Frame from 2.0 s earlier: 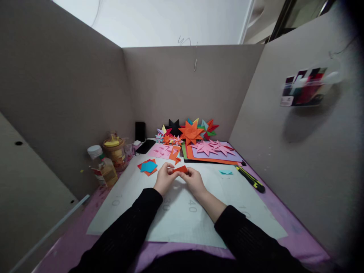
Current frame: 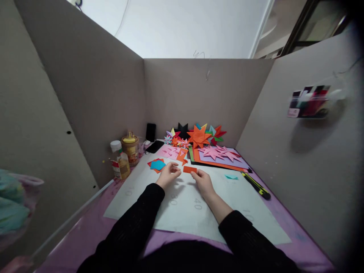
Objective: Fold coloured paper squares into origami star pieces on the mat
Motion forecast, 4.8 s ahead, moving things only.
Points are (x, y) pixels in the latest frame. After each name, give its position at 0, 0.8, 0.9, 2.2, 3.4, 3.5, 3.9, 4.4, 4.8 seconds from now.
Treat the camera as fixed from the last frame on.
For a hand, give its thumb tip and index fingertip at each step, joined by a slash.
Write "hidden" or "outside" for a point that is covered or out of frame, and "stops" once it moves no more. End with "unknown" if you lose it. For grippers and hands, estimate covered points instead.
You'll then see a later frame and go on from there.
small orange paper square: (190, 170) (187, 171) (188, 171) (186, 169) (184, 174) (184, 174) (186, 172) (187, 175) (187, 177)
left hand: (181, 172)/(178, 167) (184, 173)/(180, 177) (183, 173)/(181, 176) (184, 171)/(179, 176) (187, 176)/(184, 178) (186, 175)/(183, 178) (184, 174)/(180, 177) (184, 171)/(181, 173) (185, 174)/(183, 175)

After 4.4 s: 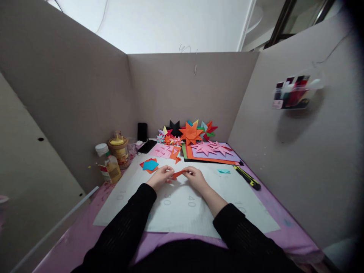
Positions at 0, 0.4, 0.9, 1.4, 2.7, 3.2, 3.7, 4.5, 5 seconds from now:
small orange paper square: (179, 174) (179, 176) (178, 176) (172, 176) (172, 182) stops
left hand: (176, 171)/(173, 173) (177, 173)/(175, 175) (179, 178)/(175, 172) (170, 176)/(169, 171) (167, 191)/(173, 192) (168, 192)/(176, 189) (169, 192)/(174, 191) (169, 192)/(173, 192) (164, 185)/(171, 185)
right hand: (183, 172)/(181, 172) (184, 173)/(181, 173) (184, 174)/(181, 164) (176, 181)/(174, 182) (177, 181)/(177, 184) (177, 182)/(177, 184) (177, 181)/(177, 183) (178, 180)/(179, 177) (179, 180)/(180, 176)

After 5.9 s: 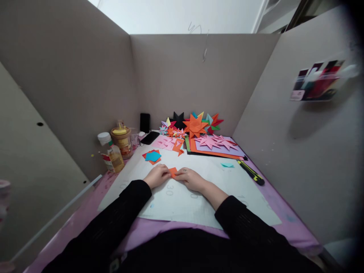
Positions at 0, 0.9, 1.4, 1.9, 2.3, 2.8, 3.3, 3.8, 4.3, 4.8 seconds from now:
left hand: (171, 175)/(171, 177) (170, 172)/(169, 175) (170, 173)/(169, 175) (168, 173)/(166, 174) (165, 172)/(166, 171) (168, 168)/(167, 166) (168, 171)/(169, 165) (169, 173)/(170, 164) (169, 167)/(168, 161) (173, 172)/(171, 163)
right hand: (180, 179)/(173, 179) (181, 179)/(173, 181) (179, 180)/(172, 180) (178, 183)/(171, 181) (179, 182)/(168, 178) (183, 175)/(174, 167) (175, 177)/(174, 169) (178, 175)/(175, 167) (177, 169)/(179, 163) (179, 172)/(177, 170)

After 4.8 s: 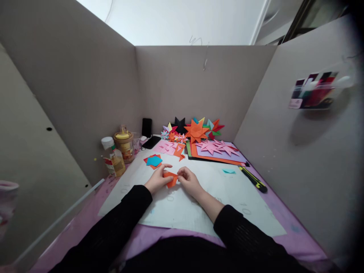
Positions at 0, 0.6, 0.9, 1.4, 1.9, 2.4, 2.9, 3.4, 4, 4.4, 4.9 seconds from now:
left hand: (174, 178)/(172, 168) (175, 179)/(174, 170) (173, 172)/(174, 173) (174, 175)/(174, 177) (175, 176)/(175, 179) (174, 175)/(175, 178) (176, 177)/(176, 177) (174, 174)/(175, 178) (171, 172)/(171, 175) (171, 172)/(174, 172) (174, 175)/(177, 171)
right hand: (180, 178)/(178, 175) (179, 177)/(177, 178) (181, 174)/(180, 175) (180, 176)/(179, 176) (180, 175)/(180, 174) (178, 175)/(177, 177) (180, 174)/(179, 177) (178, 175)/(178, 179) (176, 180)/(175, 183) (177, 177)/(176, 176) (178, 175)/(179, 178)

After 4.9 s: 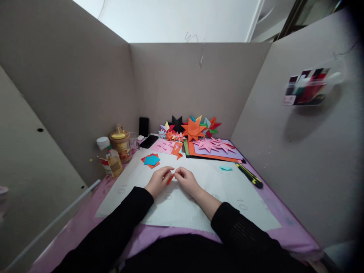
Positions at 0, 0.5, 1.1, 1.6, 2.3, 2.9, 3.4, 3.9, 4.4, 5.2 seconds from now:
right hand: (176, 174)/(176, 176) (177, 171)/(177, 171) (176, 173)/(177, 172) (176, 175)/(177, 172) (177, 176)/(178, 170) (179, 176)/(180, 169) (179, 172)/(179, 170) stops

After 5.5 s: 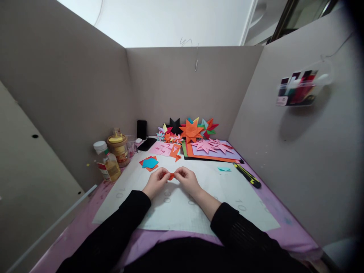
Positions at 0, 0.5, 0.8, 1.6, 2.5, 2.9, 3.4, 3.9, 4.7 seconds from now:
left hand: (170, 174)/(169, 176) (169, 174)/(169, 177) (172, 176)/(171, 177) (170, 175)/(169, 178) (170, 174)/(164, 177) (171, 175)/(165, 175) (170, 176)/(165, 167) (173, 176)/(168, 170) (172, 176)/(166, 171)

